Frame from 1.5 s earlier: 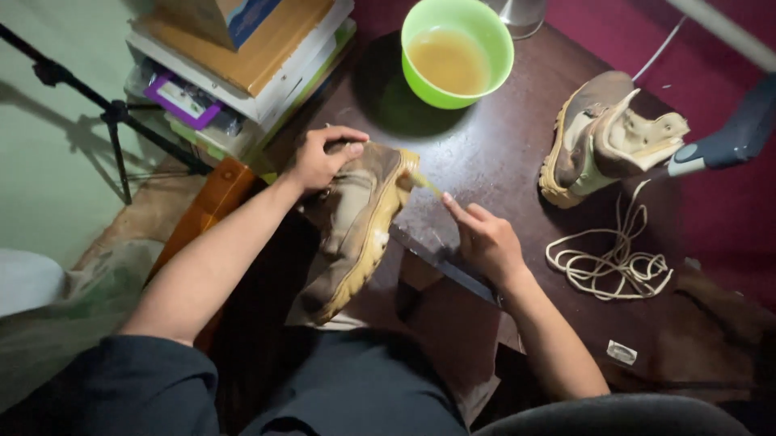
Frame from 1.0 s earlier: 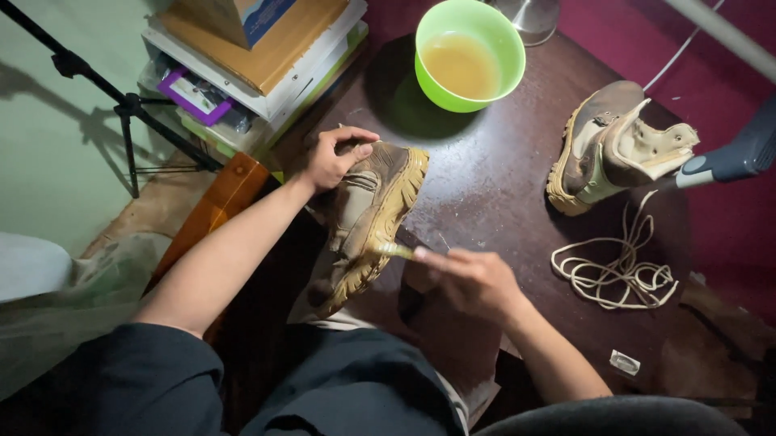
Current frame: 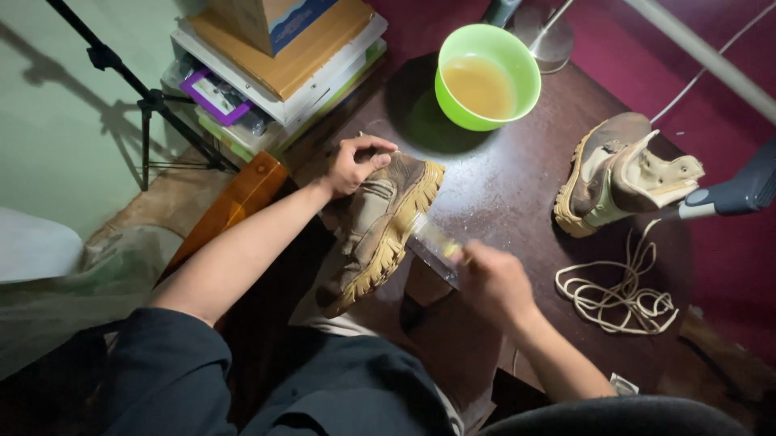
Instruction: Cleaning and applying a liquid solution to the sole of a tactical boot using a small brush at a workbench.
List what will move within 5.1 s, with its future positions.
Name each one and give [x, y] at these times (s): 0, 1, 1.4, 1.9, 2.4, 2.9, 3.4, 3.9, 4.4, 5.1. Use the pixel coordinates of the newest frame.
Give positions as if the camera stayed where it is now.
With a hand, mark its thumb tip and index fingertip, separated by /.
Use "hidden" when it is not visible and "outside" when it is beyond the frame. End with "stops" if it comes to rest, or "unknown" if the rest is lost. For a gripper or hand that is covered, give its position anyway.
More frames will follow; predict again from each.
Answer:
brown tactical boot with tan sole: [378, 228] [377, 231] [376, 229] [403, 241] [424, 248] [421, 250] [422, 249] [423, 249] [424, 249] [432, 247]
yellow toothbrush with orange tip: [441, 243] [447, 221] [436, 248] [551, 216] [478, 241] [438, 266] [443, 262] [442, 271] [449, 272] [469, 278]
left hand: [395, 153]/[399, 144] [395, 156]/[397, 147] [399, 155]/[401, 145] [402, 179]/[402, 152] [410, 199]/[408, 176] [395, 228]/[386, 208] [390, 230]/[380, 214] [389, 220]/[379, 208] [390, 225]/[382, 217] [394, 224]/[385, 213]
right hand: [453, 276]/[457, 279] [466, 239]/[474, 243] [462, 262]/[468, 264] [547, 250]/[533, 251] [486, 309]/[491, 253] [461, 333]/[462, 281] [463, 338]/[460, 279] [473, 342]/[461, 299] [474, 339]/[471, 295] [511, 353]/[485, 293]

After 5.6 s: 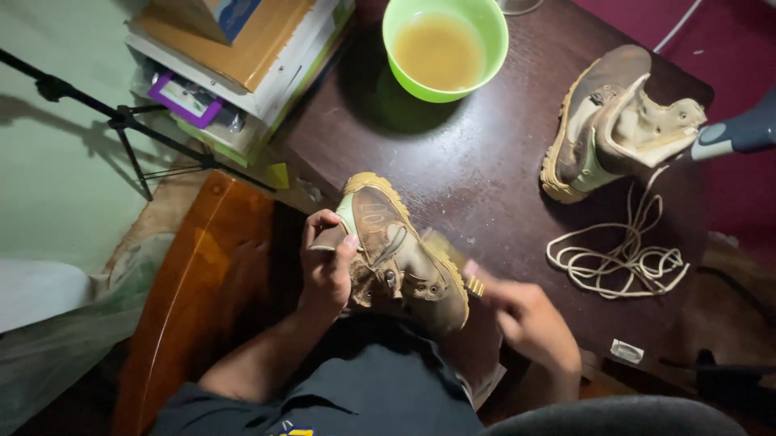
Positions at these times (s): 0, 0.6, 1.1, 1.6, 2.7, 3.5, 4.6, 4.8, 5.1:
brown tactical boot with tan sole: [388, 257] [388, 258] [389, 256] [384, 254] [394, 256] [394, 261] [409, 198] [438, 195] [437, 234]
yellow toothbrush with orange tip: [452, 258] [445, 247] [426, 247] [425, 255] [460, 294] [466, 288] [557, 272] [579, 277] [517, 266]
left hand: [350, 239]/[338, 225] [352, 238]/[336, 220] [351, 242]/[340, 223] [349, 231]/[337, 216] [354, 229]/[343, 214] [352, 233]/[341, 219] [451, 277]/[484, 258] [438, 315]/[421, 306] [414, 327]/[419, 325]
right hand: [505, 319]/[462, 274] [483, 299]/[458, 258] [470, 300]/[442, 258] [474, 313]/[441, 271] [510, 353]/[472, 304] [509, 333]/[478, 289] [561, 324]/[563, 290] [580, 328]/[586, 292] [531, 316]/[529, 280]

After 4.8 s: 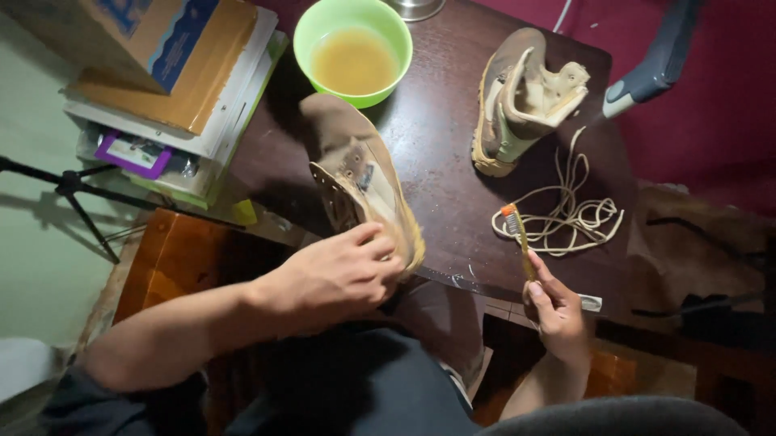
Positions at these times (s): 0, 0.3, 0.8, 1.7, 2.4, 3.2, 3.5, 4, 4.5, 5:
brown tactical boot with tan sole: [361, 184] [375, 223] [371, 222] [365, 220] stops
yellow toothbrush with orange tip: [521, 240] [464, 242] [393, 244] [379, 250] [407, 258] [397, 222] [414, 277] [420, 254] [412, 253] [386, 250]
left hand: [383, 295]/[368, 291] [368, 313]/[373, 311] [371, 322]/[380, 324] [374, 321]/[370, 328] [378, 323]/[373, 328] [377, 322]/[375, 331] [377, 324]/[374, 332] [373, 319]/[367, 328] [371, 318]/[364, 331] [368, 323]/[365, 331]
right hand: [532, 286]/[531, 252] [485, 285]/[477, 252] [447, 286]/[415, 246] [428, 308]/[396, 262] [455, 314]/[424, 267] [436, 282]/[413, 233] [469, 323]/[431, 283] [468, 306]/[432, 266] [464, 304]/[426, 263] [453, 308]/[411, 260]

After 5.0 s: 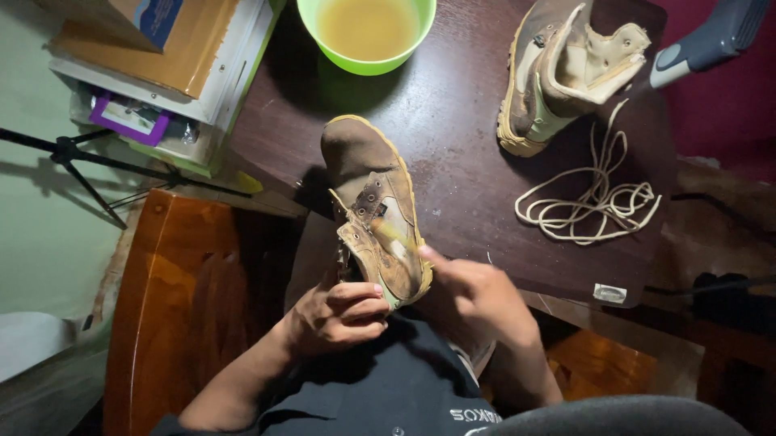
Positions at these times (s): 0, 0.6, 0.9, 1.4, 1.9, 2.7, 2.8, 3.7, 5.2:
yellow toothbrush with orange tip: [400, 239] [416, 254] [412, 227] [410, 232] [402, 236] [427, 250] [421, 225] [416, 221] [410, 236]
left hand: [381, 320]/[377, 329] [374, 317]/[379, 325] [372, 322]/[378, 328] [387, 314]/[383, 326] [386, 318]/[382, 324] [389, 314]/[379, 327] [387, 318]/[379, 326] [394, 309]/[385, 317] [392, 310]/[384, 316]
right hand: [470, 303]/[427, 251] [482, 306]/[436, 259] [465, 288]/[432, 242] [468, 298]/[434, 248] [455, 290]/[427, 253] [478, 311]/[442, 261] [459, 287]/[435, 245] [457, 266]/[429, 240] [464, 269]/[425, 241]

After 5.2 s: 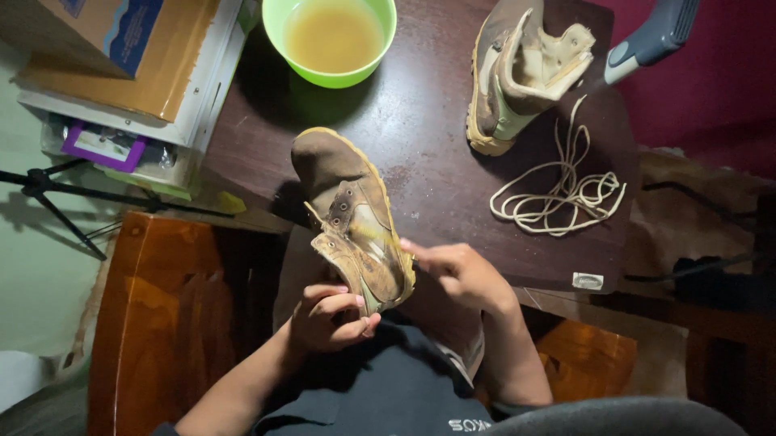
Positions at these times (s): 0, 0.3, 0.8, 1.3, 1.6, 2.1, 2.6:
brown tactical boot with tan sole: [354, 220] [352, 218] [352, 221] [354, 218] [354, 217] [330, 226] [309, 245]
yellow toothbrush with orange tip: [386, 239] [388, 214] [388, 241] [395, 228] [411, 234] [439, 220] [363, 301]
left hand: [374, 314]/[366, 321] [372, 315]/[365, 322] [373, 315]/[365, 322] [374, 314]/[367, 320] [375, 313]/[365, 320] [314, 289]/[251, 263] [252, 275]/[254, 245]
right hand: [441, 267]/[400, 243] [438, 265]/[403, 237] [441, 268]/[403, 241] [449, 263]/[410, 236] [463, 280]/[420, 264] [461, 248]/[451, 209] [413, 290]/[401, 295]

